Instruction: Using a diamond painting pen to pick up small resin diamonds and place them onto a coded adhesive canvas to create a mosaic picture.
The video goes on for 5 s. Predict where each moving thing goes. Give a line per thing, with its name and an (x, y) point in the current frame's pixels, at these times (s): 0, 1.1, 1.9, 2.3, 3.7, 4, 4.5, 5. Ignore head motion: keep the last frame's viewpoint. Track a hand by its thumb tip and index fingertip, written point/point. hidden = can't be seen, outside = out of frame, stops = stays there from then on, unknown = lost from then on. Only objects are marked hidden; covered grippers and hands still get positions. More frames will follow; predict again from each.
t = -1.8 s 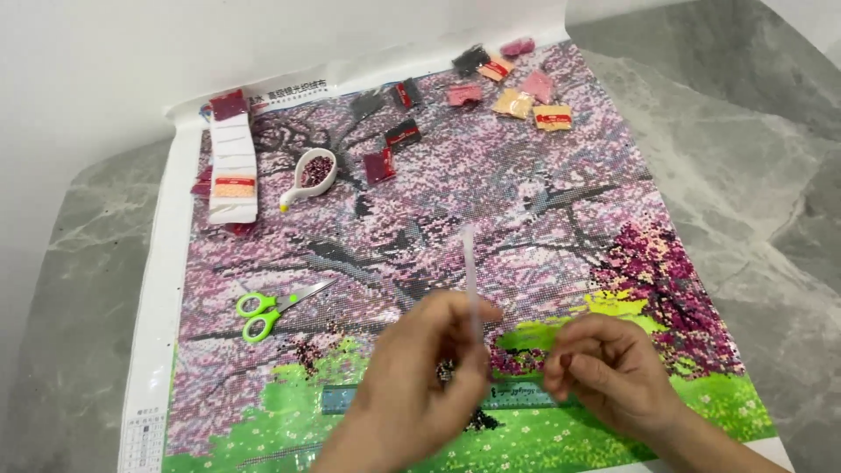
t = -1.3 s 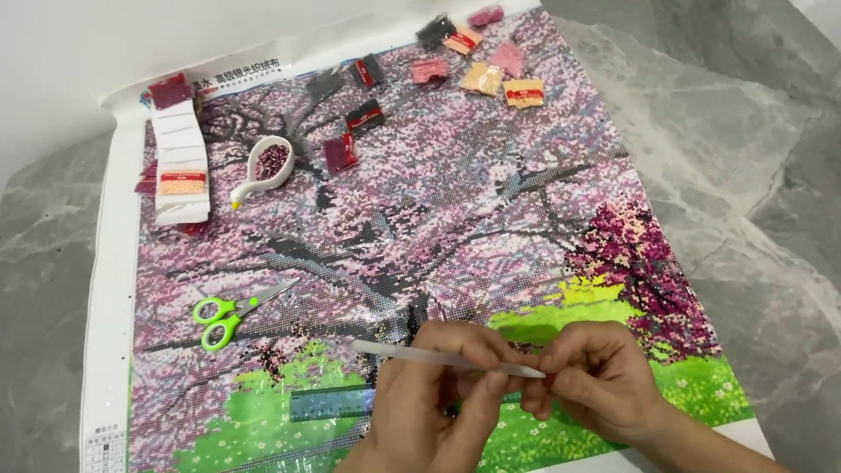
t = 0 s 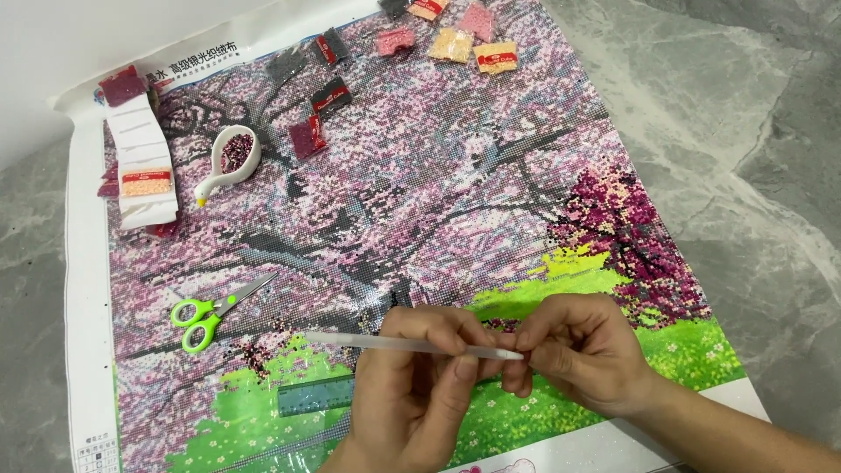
translucent white diamond pen: (414, 346) (411, 345) (409, 347) (412, 347) (417, 347) (414, 331) (437, 310) (311, 344)
left hand: (468, 364)/(455, 354) (460, 361)/(453, 346) (461, 361)/(461, 345) (461, 358)/(455, 347) (463, 363)/(464, 342) (460, 354)/(457, 339) (459, 327)/(453, 314) (365, 360)/(366, 341)

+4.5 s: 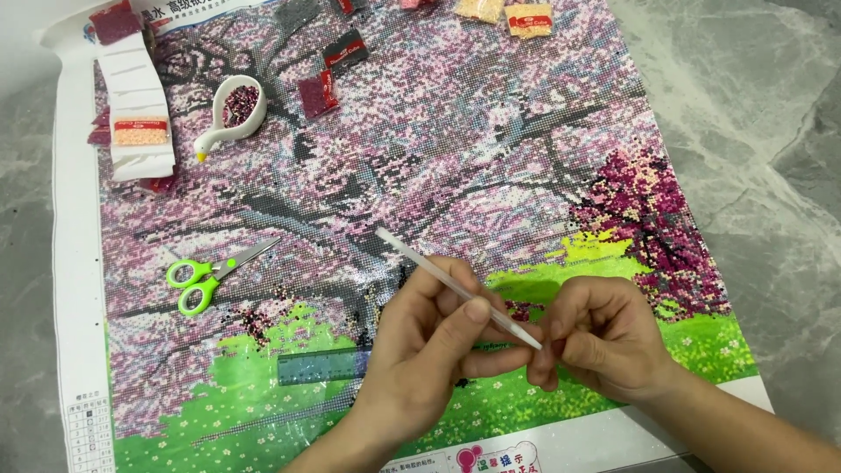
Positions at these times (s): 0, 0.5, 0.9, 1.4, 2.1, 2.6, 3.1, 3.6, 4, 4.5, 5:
translucent white diamond pen: (459, 288) (327, 316) (209, 343) (213, 328) (221, 326) (220, 325) (222, 324) (218, 327) (333, 314) (404, 295) (409, 291)
small red wax piece: (557, 347) (555, 327) (552, 305) (577, 308) (563, 307) (554, 312) (553, 313) (540, 309) (540, 295) (526, 289) (517, 297)
left hand: (484, 307)/(476, 293) (389, 337)/(391, 317) (252, 338)/(255, 321) (244, 322)/(245, 312) (253, 323)/(253, 310) (255, 322)/(256, 311) (256, 323)/(257, 312) (258, 336)/(269, 326) (373, 327)/(381, 320) (430, 299)/(431, 282) (433, 295)/(435, 281)
right hand: (568, 346)/(558, 337) (562, 328)/(554, 320) (559, 302)/(547, 294) (584, 307)/(566, 292) (571, 305)/(555, 291) (564, 310)/(547, 295) (563, 310)/(548, 295) (550, 308)/(533, 294) (548, 297)/(534, 286) (535, 293)/(522, 281) (525, 299)/(515, 288)

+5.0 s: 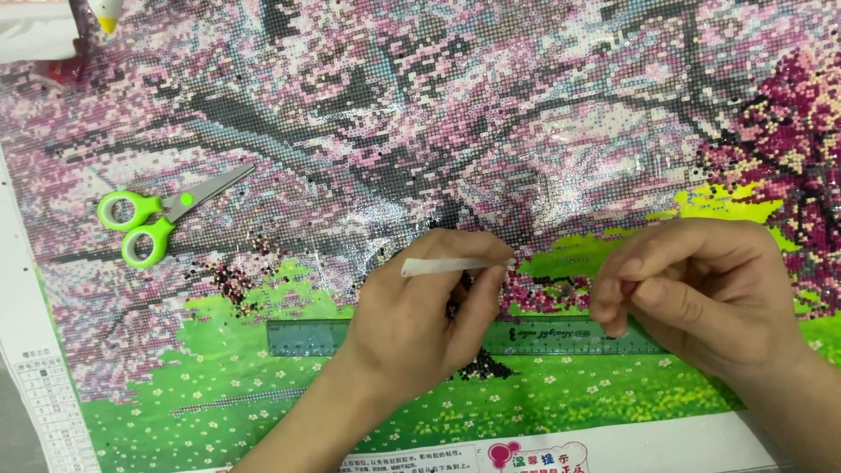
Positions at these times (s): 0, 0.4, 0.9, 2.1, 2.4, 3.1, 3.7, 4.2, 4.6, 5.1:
translucent white diamond pen: (456, 264) (452, 259) (452, 235) (451, 234) (453, 234) (457, 232) (475, 259) (479, 263) (474, 270) (454, 312)
small red wax piece: (628, 288) (624, 289) (622, 291) hidden hidden hidden hidden hidden hidden (583, 312)
left hand: (494, 273)/(497, 251) (495, 270)/(495, 251) (492, 259)/(493, 245) (486, 258)/(490, 244) (486, 257)/(490, 242) (489, 260)/(492, 240) (500, 272)/(500, 249) (500, 271)/(508, 251) (496, 276)/(509, 255) (511, 336)/(531, 315)
right hand: (642, 292)/(625, 274) (639, 295)/(623, 274) (636, 295)/(616, 278) (558, 272)/(530, 259) (556, 272)/(527, 260) (550, 274)/(526, 261) (551, 274)/(530, 260) (553, 272)/(531, 260) (564, 272)/(537, 256) (594, 317)/(590, 262)

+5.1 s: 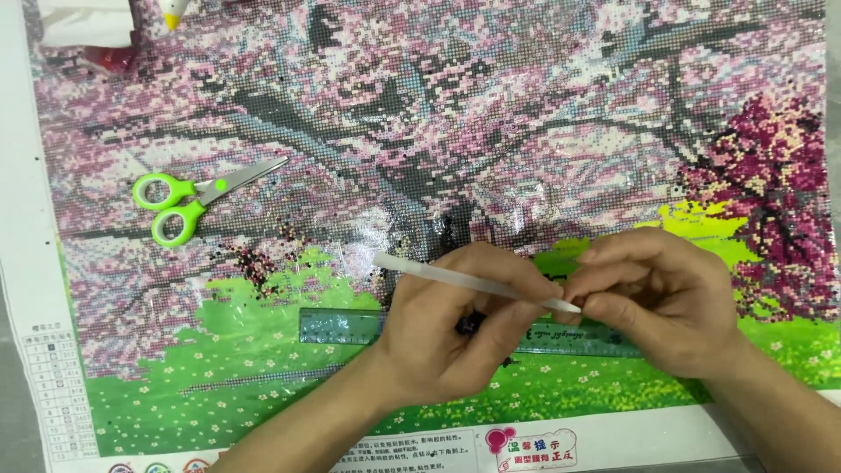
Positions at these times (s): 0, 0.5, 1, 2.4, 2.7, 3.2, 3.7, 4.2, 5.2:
translucent white diamond pen: (478, 284) (478, 283) (477, 279) (238, 328) (143, 310) (155, 305) (163, 304) (153, 305) (430, 319)
small red wax piece: (580, 302) (577, 298) (575, 299) (582, 285) (583, 289) (589, 292) (588, 292) (586, 294) (700, 202)
left hand: (528, 304)/(544, 288) (529, 304)/(538, 291) (524, 301)/(539, 287) (334, 326)/(344, 300) (207, 305)/(214, 288) (190, 314)/(206, 294) (198, 316)/(207, 293) (196, 316)/(204, 291) (504, 355)/(514, 344)
right hand: (588, 306)/(587, 258) (591, 300)/(588, 257) (589, 300)/(587, 257) (593, 288)/(590, 244) (598, 289)/(586, 244) (602, 292)/(584, 256) (602, 292)/(585, 255) (599, 293)/(582, 256) (715, 211)/(704, 186)

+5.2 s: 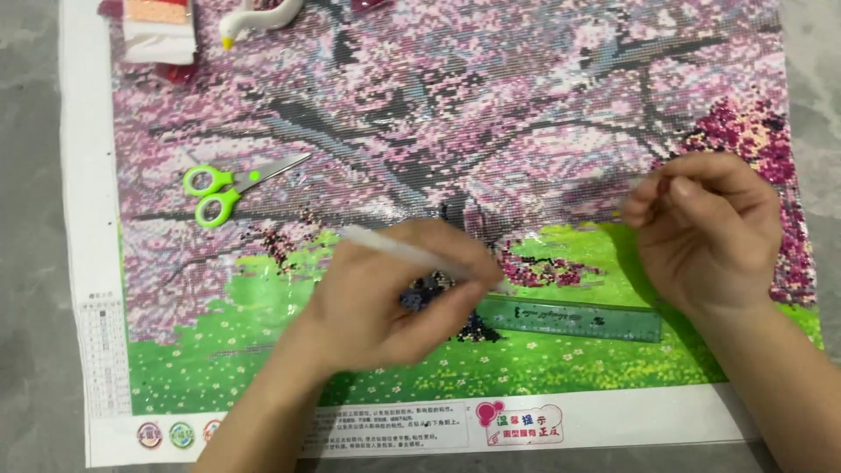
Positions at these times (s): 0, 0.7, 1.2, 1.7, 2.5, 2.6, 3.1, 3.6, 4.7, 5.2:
translucent white diamond pen: (418, 258) (440, 224) (436, 217) (454, 224) (458, 227) (459, 227) (455, 225) (421, 221) (290, 249) (286, 267)
small red wax piece: (665, 185) (621, 212) hidden hidden hidden hidden hidden hidden hidden hidden
left hand: (477, 286)/(487, 281) (469, 265)/(478, 254) (473, 240)/(483, 223) (481, 239)/(491, 228) (486, 235)/(498, 227) (488, 235)/(498, 226) (485, 233)/(498, 224) (467, 233)/(479, 223) (299, 267)/(280, 261) (401, 345)/(442, 323)
right hand: (678, 192)/(668, 171) (622, 222)/(630, 209) (615, 230)/(611, 213) (611, 229)/(607, 212) (605, 227)/(602, 212) (604, 228)/(603, 211) (601, 227)/(601, 212) (592, 232)/(591, 219) (521, 309)/(514, 283) (560, 296)/(569, 273)

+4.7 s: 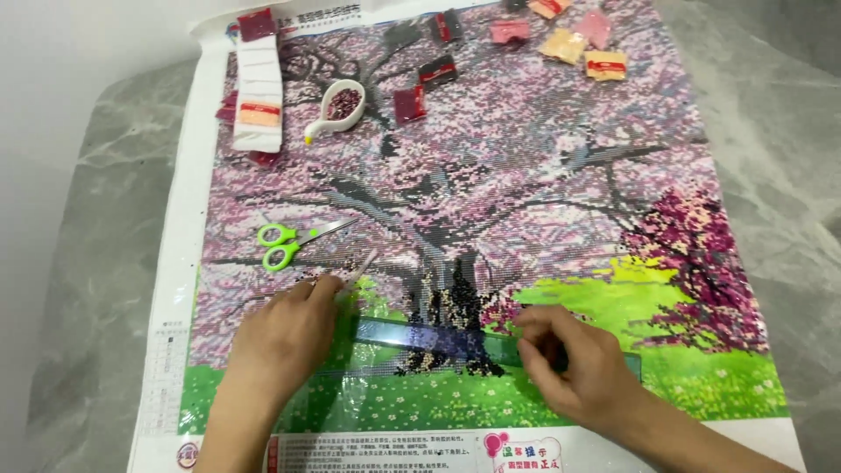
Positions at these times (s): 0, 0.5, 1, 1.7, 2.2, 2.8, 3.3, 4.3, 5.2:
green transparent ruler: (491, 349) (491, 348) (490, 353) (494, 353) (500, 370) (500, 337) (493, 307) (482, 285) (484, 285)
left hand: (347, 304)/(330, 299) (425, 373)/(460, 354) (384, 360)/(438, 334) (392, 348)/(436, 339) (377, 352)/(437, 346) (418, 343)/(432, 331) (427, 300)/(432, 283) (424, 280)/(428, 276) (481, 314)/(482, 322)
right hand: (524, 347)/(517, 324) (554, 334)/(559, 314) (587, 288)/(593, 260) (587, 283)/(589, 257) (591, 278)/(596, 256) (605, 273)/(588, 268) (561, 290)/(543, 292) (559, 282)/(539, 276) (566, 281)/(558, 255)

